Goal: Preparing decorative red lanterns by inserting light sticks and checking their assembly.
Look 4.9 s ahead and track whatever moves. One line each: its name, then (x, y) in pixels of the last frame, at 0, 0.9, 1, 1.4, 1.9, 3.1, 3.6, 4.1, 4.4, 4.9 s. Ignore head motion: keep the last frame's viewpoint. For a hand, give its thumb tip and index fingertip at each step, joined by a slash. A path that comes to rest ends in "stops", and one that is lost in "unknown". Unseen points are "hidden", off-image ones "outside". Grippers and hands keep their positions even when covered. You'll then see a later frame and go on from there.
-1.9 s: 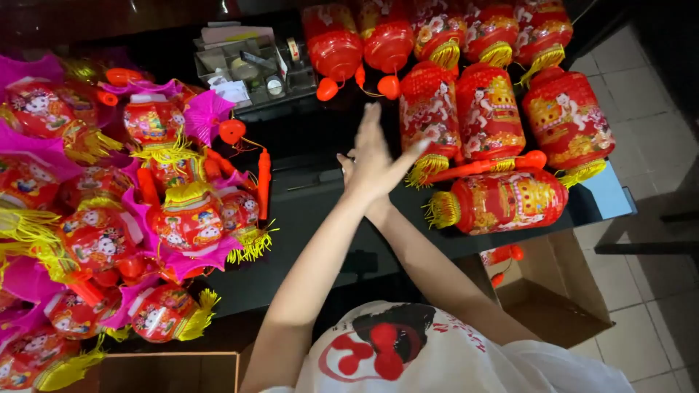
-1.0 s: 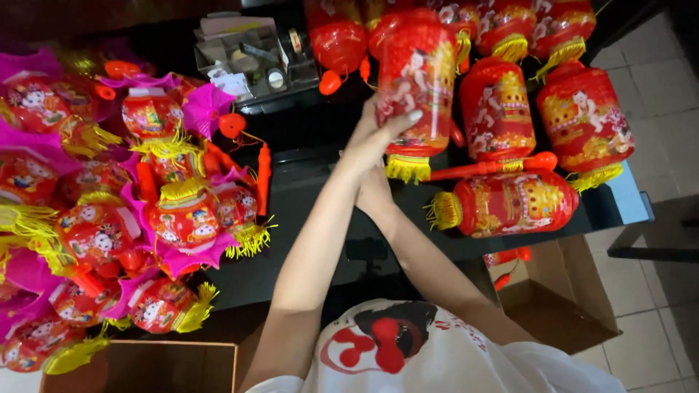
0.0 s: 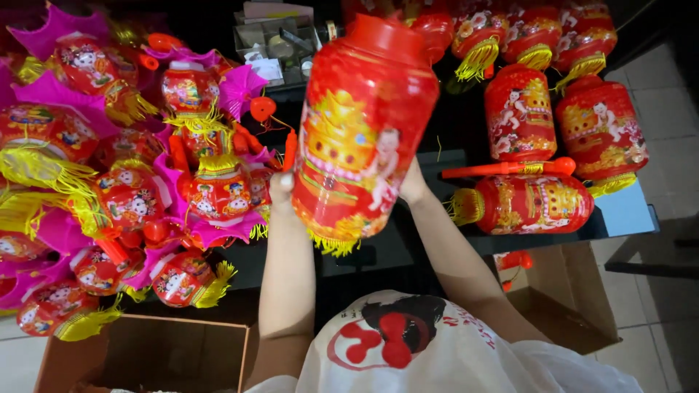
red cylindrical lantern with yellow tassel: (360, 133) (321, 133) (322, 133) (323, 135) (326, 137) (347, 153) (349, 160) (359, 190) (361, 205) (367, 202)
red plastic lantern handle stick: hidden (402, 145) (401, 146) (398, 147) (401, 149) (392, 160) (395, 170) (403, 169) (405, 179) (410, 172)
left hand: (300, 165)/(322, 117) (293, 160)/(307, 144) (297, 156)/(307, 140) (296, 159)/(301, 137) (301, 160)/(298, 135) (314, 183)/(337, 156) (350, 210)/(336, 149) (344, 195)/(338, 171) (342, 195)/(362, 206) (357, 200)/(341, 173)
right hand: (382, 155)/(383, 128) (411, 139)/(389, 133) (409, 142)/(389, 134) (408, 142)/(388, 135) (409, 141)/(388, 136) (396, 152)/(382, 144) (393, 167)/(385, 154) (403, 185)/(392, 170) (420, 205)/(399, 201) (414, 195)/(407, 182)

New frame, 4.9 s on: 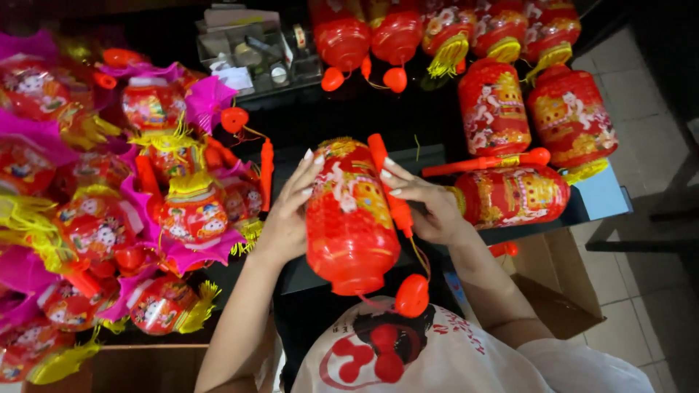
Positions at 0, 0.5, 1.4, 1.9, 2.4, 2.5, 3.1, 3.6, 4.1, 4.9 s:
red cylindrical lantern with yellow tassel: (349, 216) (338, 215) (351, 212) (324, 170) (332, 165) (330, 167) (334, 166) (328, 175) (342, 227) (294, 170)
red plastic lantern handle stick: (391, 183) (386, 189) (393, 183) (380, 177) (389, 174) (385, 176) (390, 175) (384, 189) (389, 218) (369, 186)
left hand: (339, 214)/(320, 190) (333, 193)/(293, 173) (344, 223)/(326, 187) (311, 179)/(306, 158) (293, 171)/(299, 156) (305, 161)/(309, 148) (299, 177)/(320, 170) (357, 206)/(326, 156) (318, 244)/(318, 215) (311, 180)/(253, 165)
right hand: (397, 204)/(389, 191) (388, 210)/(381, 201) (393, 202)/(388, 187) (386, 157)/(375, 153) (394, 157)/(383, 154) (389, 162)/(381, 157) (397, 152)/(381, 149) (379, 188)/(390, 178) (386, 239)/(385, 248) (372, 173)/(354, 168)

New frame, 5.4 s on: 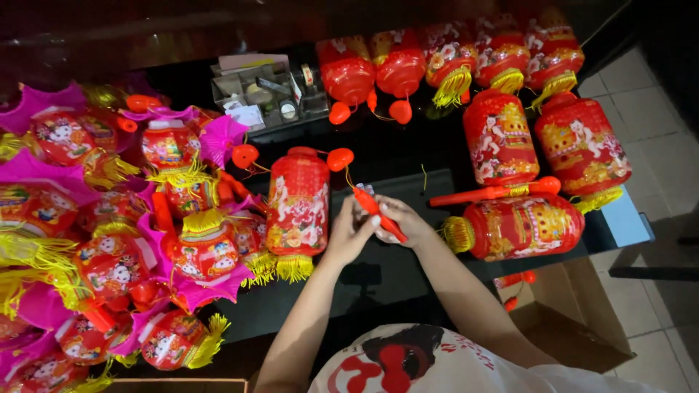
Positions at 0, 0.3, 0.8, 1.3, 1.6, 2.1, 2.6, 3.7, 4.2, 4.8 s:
red plastic lantern handle stick: (379, 215) (375, 211) (375, 210) (376, 210) (376, 209) (378, 211) (375, 206) (370, 194) stops
left hand: (381, 218)/(368, 198) (370, 200)/(375, 183) (354, 194)/(365, 177) (349, 194)/(361, 179) (350, 194)/(362, 179) (351, 195)/(363, 183) (351, 187)/(362, 180) (342, 180)/(351, 169) stops
right hand: (379, 204)/(369, 204) (375, 199)/(361, 201) (375, 199)/(359, 198) (374, 200)/(357, 197) (376, 198)/(359, 202) (374, 199)/(361, 210) (377, 192)/(368, 215) (382, 201)/(377, 199) (385, 197)/(385, 185) (393, 196)/(395, 173)

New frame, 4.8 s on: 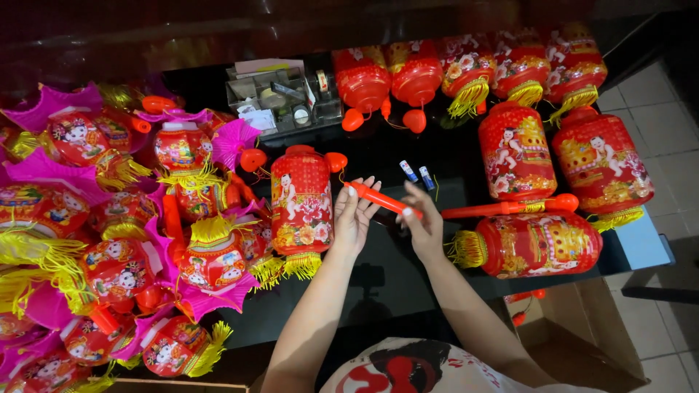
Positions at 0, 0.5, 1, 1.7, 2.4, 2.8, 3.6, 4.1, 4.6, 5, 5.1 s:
red plastic lantern handle stick: (383, 200) (385, 199) (385, 200) (372, 199) (372, 208) (374, 208) (372, 209) (372, 209) (369, 205) (381, 194) (390, 192)
blue and white battery: (427, 178) (427, 178) (427, 178) (427, 178) (427, 178) (425, 176) (422, 173) (397, 176) (375, 184) (385, 170) (398, 169)
left hand: (351, 189)/(360, 179) (351, 189)/(359, 180) (351, 189)/(360, 180) (371, 197)/(360, 192) (361, 191)/(364, 197) (366, 191)/(364, 198) (363, 191)/(360, 197) (365, 192)/(362, 199) (359, 190)/(360, 194) (362, 188)/(366, 182) (365, 184)/(368, 173)
right hand: (405, 208)/(408, 185) (407, 208)/(406, 190) (405, 206)/(403, 194) (378, 214)/(379, 198) (399, 180)/(401, 162) (413, 171)/(416, 147) (412, 172)/(428, 156) (407, 174)/(408, 159) (373, 208)/(379, 169) (383, 195)/(380, 182) (391, 193)/(390, 181)

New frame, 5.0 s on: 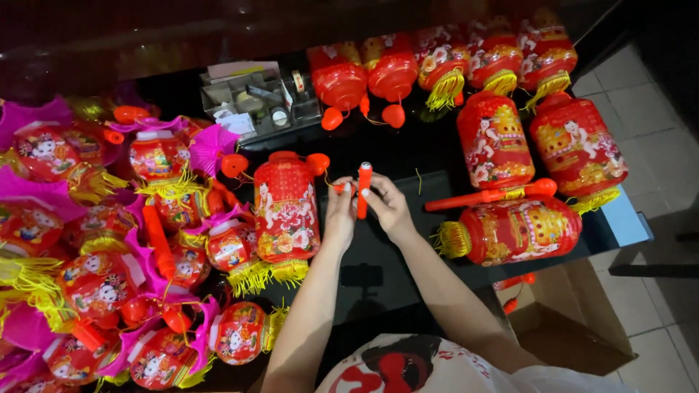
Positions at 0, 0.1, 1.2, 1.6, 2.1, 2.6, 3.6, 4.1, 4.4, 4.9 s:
left hand: (345, 187)/(348, 180) (347, 182)/(349, 171) (347, 179)/(342, 167) (346, 179)/(341, 169) (346, 180)/(340, 167) (347, 180)/(342, 169) (350, 180)/(345, 166) stops
right hand: (365, 192)/(362, 179) (373, 189)/(371, 177) (364, 197)/(362, 189) (360, 201)/(362, 188) (364, 196)/(365, 186) (364, 196)/(365, 189) (365, 197)/(363, 184) (364, 200)/(363, 192) (361, 207)/(365, 198) (365, 200)/(362, 197)

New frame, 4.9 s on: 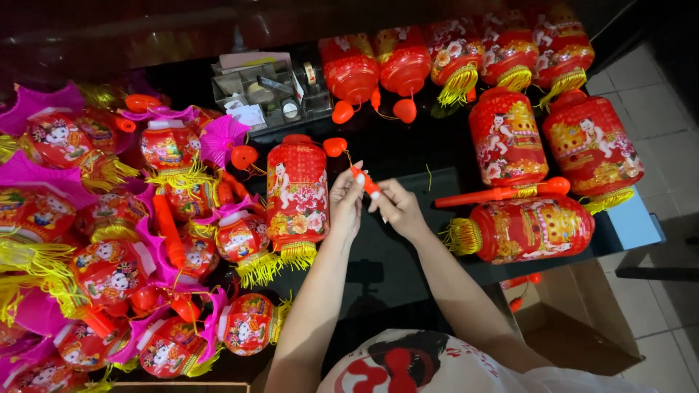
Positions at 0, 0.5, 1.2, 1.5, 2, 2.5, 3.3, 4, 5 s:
red cylindrical lantern with yellow tassel: (297, 193) (297, 193) (297, 193) (297, 193) (297, 193) (324, 192) (342, 183) (341, 186) (358, 210)
red plastic lantern handle stick: (367, 183) (366, 183) (373, 188) (379, 198) (384, 205) (407, 175) (398, 195) (394, 198) (403, 208)
left hand: (362, 177)/(359, 163) (362, 178)/(359, 162) (362, 178)/(361, 162) (362, 181)/(365, 165) (375, 186)/(374, 169) (384, 225)/(343, 183) (305, 188)/(339, 180) (304, 194)/(338, 188) (334, 216)/(345, 209)
right hand: (375, 194)/(372, 191) (376, 192)/(368, 187) (367, 200)/(373, 186) (383, 190)/(368, 192) (384, 192)/(377, 195) (398, 195)/(408, 172) (402, 182)/(391, 171) (401, 183)/(379, 174) (409, 197)/(400, 186)

